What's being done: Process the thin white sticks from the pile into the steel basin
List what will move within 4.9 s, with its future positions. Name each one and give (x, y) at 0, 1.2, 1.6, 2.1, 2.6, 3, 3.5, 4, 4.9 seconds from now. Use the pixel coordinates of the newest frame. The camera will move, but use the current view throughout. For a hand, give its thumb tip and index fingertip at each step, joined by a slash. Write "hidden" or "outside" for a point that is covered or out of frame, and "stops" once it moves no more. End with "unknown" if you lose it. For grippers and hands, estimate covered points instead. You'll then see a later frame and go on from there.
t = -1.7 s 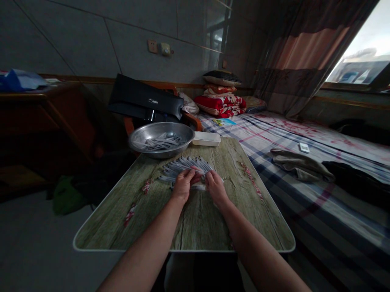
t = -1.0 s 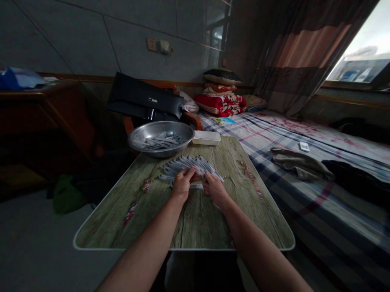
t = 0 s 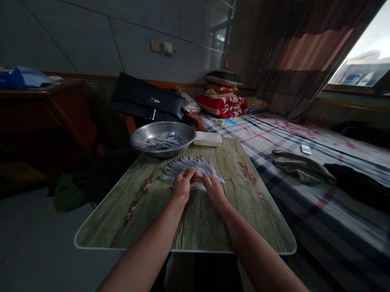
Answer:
thin white stick: (197, 177) (176, 168) (195, 183) (204, 186) (205, 187) (200, 187) (184, 161) hidden hidden
thin white stick: (197, 187) (197, 187) (197, 187) (197, 187) (197, 187) (197, 187) (197, 187) (197, 187) (186, 190)
left hand: (196, 168)/(195, 171) (183, 169)/(181, 167) (197, 170)/(197, 173) (204, 182)/(206, 175) (204, 181)/(207, 175) (206, 181)/(205, 178) (184, 152)/(184, 148) unknown
right hand: (202, 175)/(205, 185) (213, 173)/(214, 172) (211, 175)/(210, 175) (205, 178)/(203, 172) (220, 170)/(210, 167) (222, 170)/(213, 169) (217, 171)/(210, 171) (208, 178)/(205, 175) (199, 190)/(197, 187)

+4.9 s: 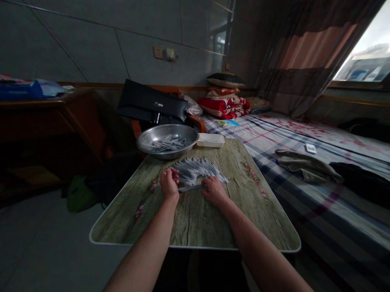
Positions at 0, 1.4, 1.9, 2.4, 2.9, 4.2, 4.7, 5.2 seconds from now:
thin white stick: (191, 188) (195, 174) (192, 174) (197, 185) (200, 184) (196, 181) (194, 181) (201, 178)
left hand: (169, 167)/(172, 170) (199, 176)/(200, 176) (197, 174)/(196, 174) (199, 181)/(206, 181) (203, 176)/(205, 182) (200, 179)/(200, 175) (197, 181)/(200, 178) (198, 172)/(199, 175)
right hand: (203, 190)/(201, 187) (220, 168)/(212, 173) (207, 176)/(204, 180) (209, 175)/(211, 179) (200, 187)/(200, 185) (209, 175)/(208, 179) (208, 173)/(211, 183) (205, 176)/(208, 180)

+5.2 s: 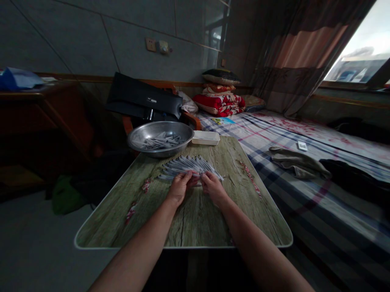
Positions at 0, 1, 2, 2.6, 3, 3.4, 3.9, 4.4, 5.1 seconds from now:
thin white stick: (194, 177) (194, 176) (193, 176) (181, 177) (188, 178) (189, 184) (192, 188) (196, 190) (192, 191)
left hand: (193, 170)/(194, 173) (193, 170)/(194, 173) (186, 168)/(187, 171) (165, 166)/(168, 170) (178, 166)/(181, 165) (171, 169)/(170, 166) (192, 172)/(195, 171) (196, 176)/(199, 175) (195, 178)/(195, 177)
right hand: (200, 174)/(203, 178) (202, 173)/(202, 177) (203, 179)/(207, 175) (197, 188)/(196, 185) (197, 186)/(195, 182) (203, 183)/(201, 180) (195, 185)/(195, 180) (203, 181)/(202, 177) (211, 172)/(208, 170)

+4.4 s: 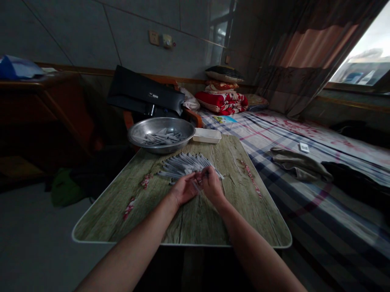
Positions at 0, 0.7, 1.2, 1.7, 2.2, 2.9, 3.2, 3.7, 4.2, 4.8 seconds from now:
thin white stick: (196, 187) (191, 188) (160, 145) hidden hidden hidden hidden hidden hidden hidden
thin white stick: hidden hidden (184, 183) (183, 183) (197, 176) (196, 172) (193, 168) (198, 172) (198, 173) (188, 183)
left hand: (196, 174)/(199, 173) (195, 175)/(195, 175) (162, 139)/(160, 137) (167, 123)/(164, 124) (199, 174)/(197, 169) (197, 176)/(196, 169) (203, 168)/(201, 167) (196, 168)/(194, 170) (196, 168)/(194, 170) (198, 176)/(199, 173)
right hand: (203, 179)/(202, 175) (212, 170)/(208, 168) (201, 181)/(198, 179) (197, 188)/(192, 186) (198, 180)/(196, 176) (211, 166)/(211, 171) (208, 167)/(204, 171) (205, 169)/(206, 180) (205, 168)/(206, 180) (201, 179)/(199, 167)

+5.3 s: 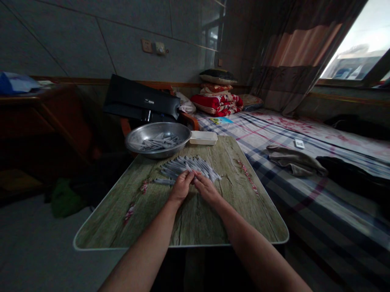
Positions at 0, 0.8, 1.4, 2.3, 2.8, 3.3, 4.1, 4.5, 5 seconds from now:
right hand: (192, 180)/(189, 177) (191, 180)/(190, 181) (204, 168)/(203, 178) (201, 169)/(204, 180) (198, 174)/(201, 175) (200, 171)/(202, 175) (201, 172)/(202, 174) (202, 170)/(202, 176) (200, 171)/(201, 180)

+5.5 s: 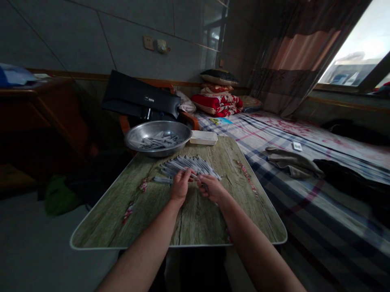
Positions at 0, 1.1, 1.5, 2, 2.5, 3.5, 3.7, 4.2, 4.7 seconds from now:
thin white stick: (192, 176) (194, 185) (197, 189) (185, 176) hidden hidden hidden hidden hidden
pile of thin white sticks: (186, 165) (186, 165) (186, 165) (186, 165) (186, 165) (189, 172) (190, 174) (187, 176) (185, 177)
left hand: (191, 168)/(193, 173) (197, 176)/(199, 172) (199, 179)/(201, 176) (186, 169)/(186, 165) unknown
right hand: (198, 177)/(199, 179) (212, 175)/(210, 168) (204, 172)/(198, 174) (216, 167)/(210, 169) (215, 168)/(210, 170) (207, 176)/(207, 170) (207, 178)/(206, 172) (207, 181)/(204, 175) (206, 181)/(201, 173)

